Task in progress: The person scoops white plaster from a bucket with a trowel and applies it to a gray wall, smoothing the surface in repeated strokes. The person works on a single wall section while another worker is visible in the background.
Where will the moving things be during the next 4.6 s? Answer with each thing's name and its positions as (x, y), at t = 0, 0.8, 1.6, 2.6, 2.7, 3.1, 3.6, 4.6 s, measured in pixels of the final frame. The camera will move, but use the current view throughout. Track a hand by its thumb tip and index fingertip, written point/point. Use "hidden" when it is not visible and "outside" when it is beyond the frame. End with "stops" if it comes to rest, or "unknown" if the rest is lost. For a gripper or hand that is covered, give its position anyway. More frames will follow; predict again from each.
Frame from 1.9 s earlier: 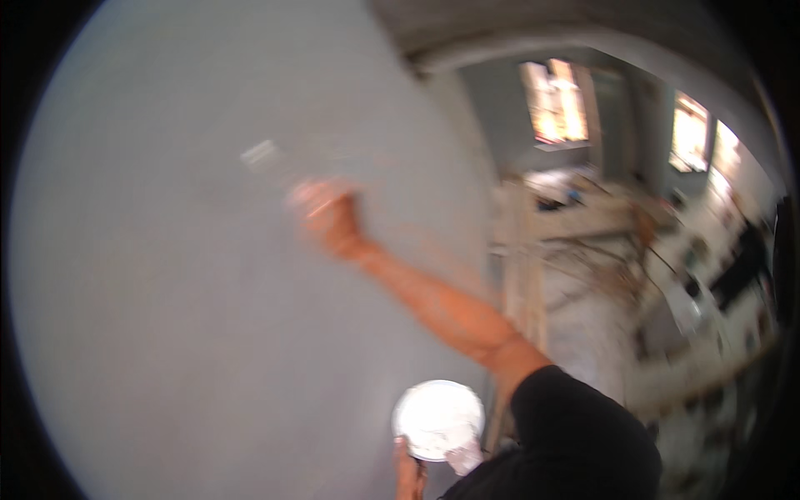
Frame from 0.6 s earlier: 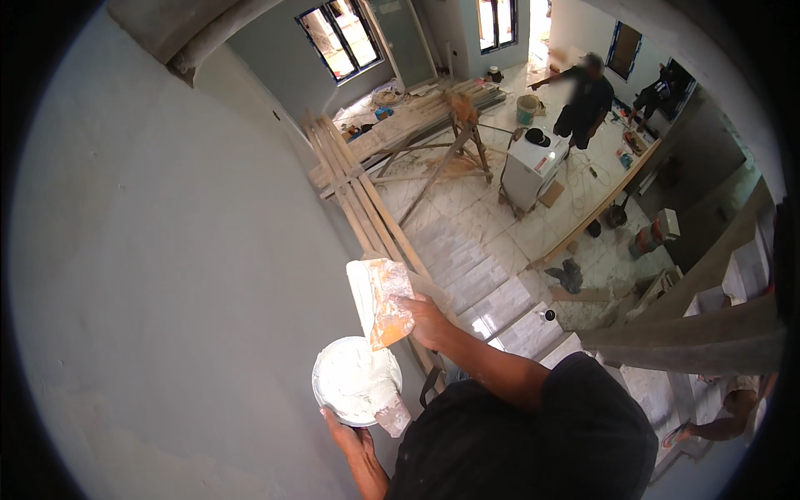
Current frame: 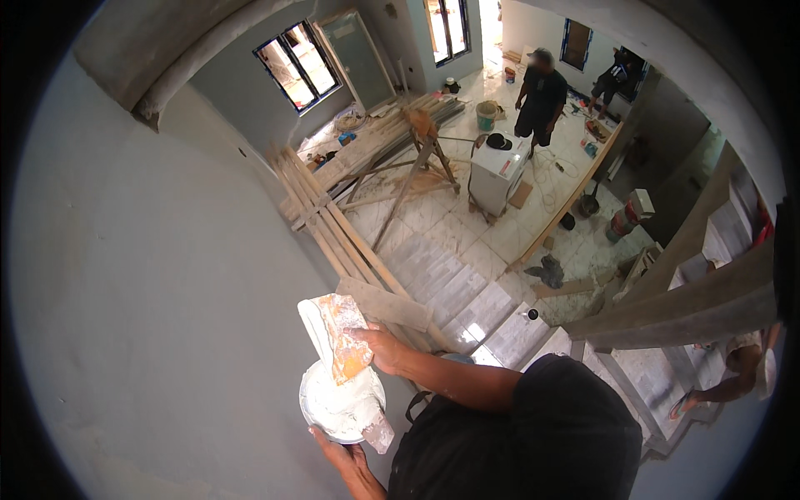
orange plaster scraper: (335, 335) (303, 371) (336, 348) (347, 330) (344, 331) (326, 334) (218, 278) (129, 230)
left hand: (309, 428)/(321, 411) (312, 431)/(322, 415) (315, 433)/(325, 413) (319, 424)/(331, 404) (321, 422)/(334, 402) (320, 430)/(332, 411) (330, 435)/(336, 419) (327, 425)/(334, 411)
right hand: (348, 332)/(338, 328) (317, 369)/(307, 364) (348, 347)/(338, 340) (358, 335)/(344, 329) (357, 333)/(343, 326) (340, 333)/(325, 326) (228, 276)/(223, 270) (127, 229)/(130, 224)

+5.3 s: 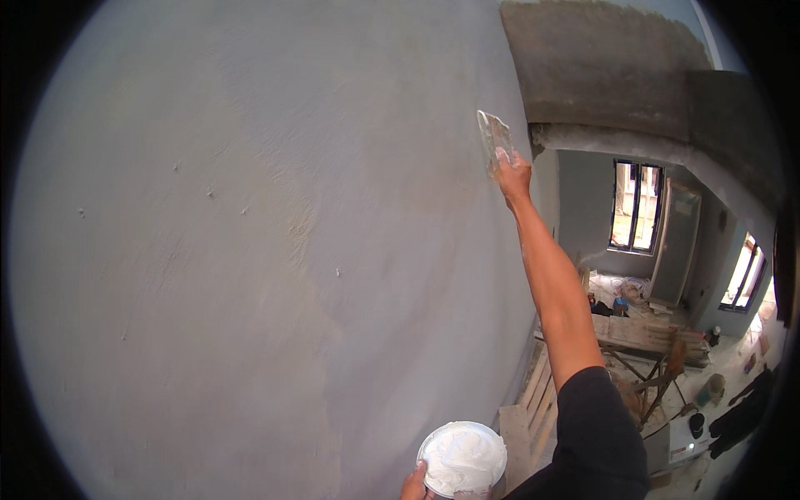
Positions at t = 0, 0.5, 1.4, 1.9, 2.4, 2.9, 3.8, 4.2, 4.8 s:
orange plaster scraper: (495, 140) (500, 189) (467, 114) (511, 234) (459, 237) (434, 268) (466, 212) (354, 280) (461, 219)
right hand: (500, 151)/(499, 151) (504, 194)/(503, 193) (470, 114)/(472, 121) (519, 238)/(517, 233) (471, 259)/(470, 239) (459, 288)/(448, 264) (474, 219)/(474, 223) (390, 301)/(387, 287) (466, 250)/(467, 245)

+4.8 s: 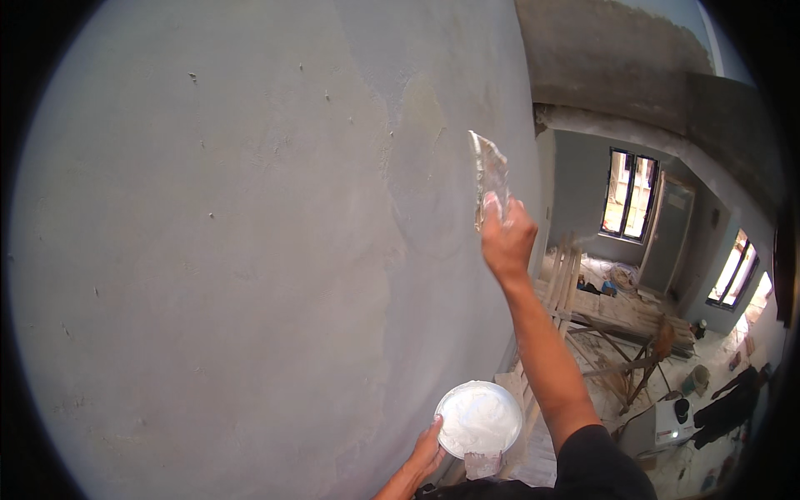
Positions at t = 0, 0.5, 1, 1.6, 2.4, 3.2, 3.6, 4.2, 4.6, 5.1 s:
orange plaster scraper: (490, 179) (390, 158) (476, 176) (428, 165) (365, 134) (513, 358) (505, 354) (505, 345) (499, 350) (496, 350)
small white plaster bucket: (478, 420) (480, 419) (479, 419) (481, 418) (439, 434) (450, 418) (445, 423) stops
left hand: (440, 418)/(455, 419) (440, 417)/(455, 419) (440, 417)/(456, 417) (441, 415)/(457, 415) (419, 419)/(433, 418) (417, 407)/(430, 407) (411, 414)/(424, 413) stops
right hand: (493, 206)/(493, 202) (417, 182)/(414, 149) (476, 221)/(478, 206) (439, 202)/(441, 169) (372, 169)/(360, 184) (520, 365)/(518, 352) (508, 364)/(502, 352) (510, 353)/(500, 345) (506, 353)/(498, 347) (503, 360)/(496, 349)

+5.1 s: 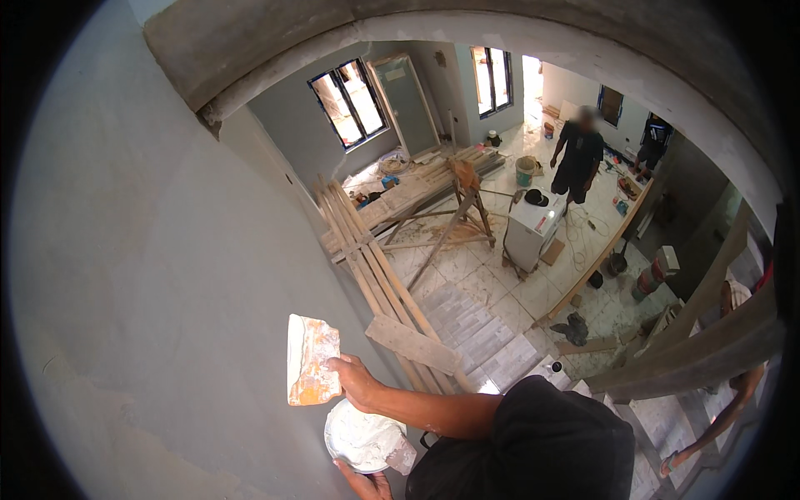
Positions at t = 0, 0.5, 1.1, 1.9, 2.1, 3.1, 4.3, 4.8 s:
orange plaster scraper: (312, 360) (310, 357) (64, 308) (95, 261) (48, 271) (119, 259) (389, 352) (388, 350)
small white plaster bucket: (365, 434) (366, 435) (386, 429) (389, 420) (389, 423) (384, 424) (367, 436) (366, 434)
left hand: (335, 460)/(345, 444) (335, 461)/(345, 444) (363, 458)/(370, 444) (365, 449)/(375, 435) (365, 452)/(374, 437) (361, 454)/(369, 438) (340, 456)/(349, 444) (338, 458)/(347, 446)
right hand: (325, 363)/(313, 358) (323, 362)/(311, 355) (105, 303)/(71, 294) (103, 258)/(110, 257) (53, 275)/(62, 271) (123, 261)/(132, 264) (401, 355)/(390, 343) (399, 354)/(388, 341)

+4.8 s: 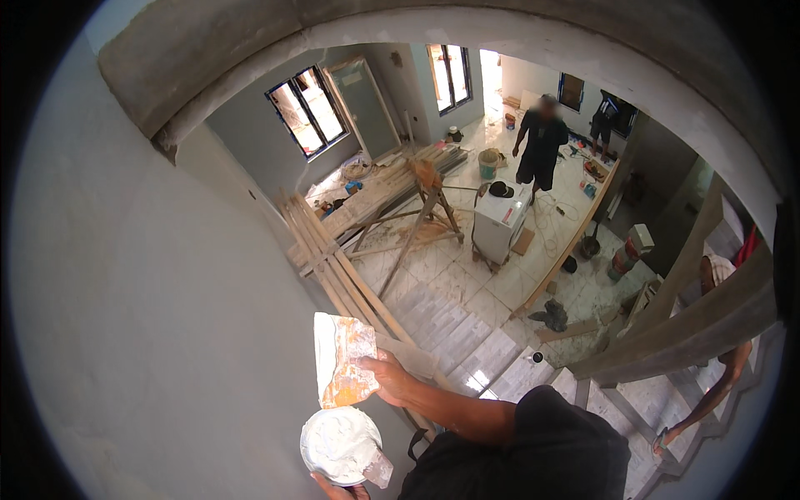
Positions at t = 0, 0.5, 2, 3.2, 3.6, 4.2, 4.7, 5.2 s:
orange plaster scraper: (345, 359) (348, 358) (95, 392) hidden (122, 391) hidden hidden hidden
small white plaster bucket: (340, 445) (338, 448) (364, 432) (368, 429) stops
left hand: (314, 472)/(323, 459) (309, 478)/(320, 459) (343, 463)/(351, 447) (343, 461)/(351, 443) stops
right hand: (356, 361)/(344, 349) (358, 362)/(346, 351) (129, 396)/(98, 387) (78, 420)/(51, 403) (130, 398)/(144, 402) unknown

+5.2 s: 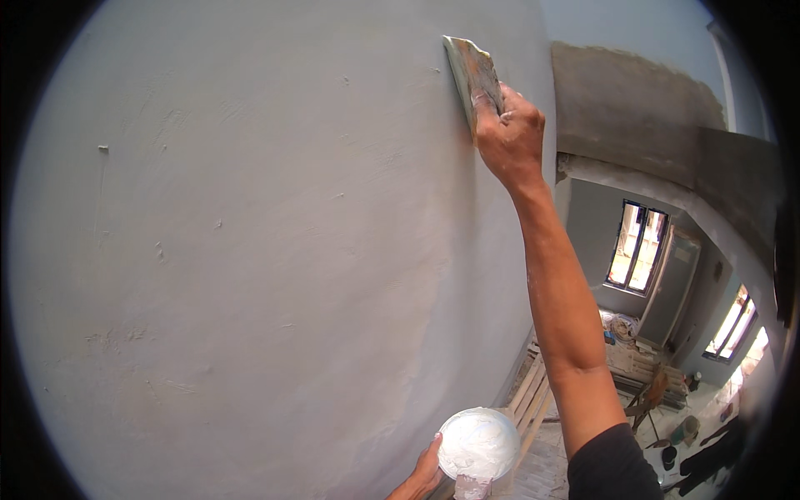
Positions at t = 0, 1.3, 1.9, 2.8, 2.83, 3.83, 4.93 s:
orange plaster scraper: (474, 84) (393, 208) (477, 159) (523, 312) (527, 323) (541, 416) (513, 432)
right hand: (479, 104)/(480, 99) (420, 255)/(420, 235) (485, 198)/(487, 175) (525, 338)/(525, 323) (533, 342)/(533, 327) (544, 428)/(543, 421) (524, 448)/(515, 431)

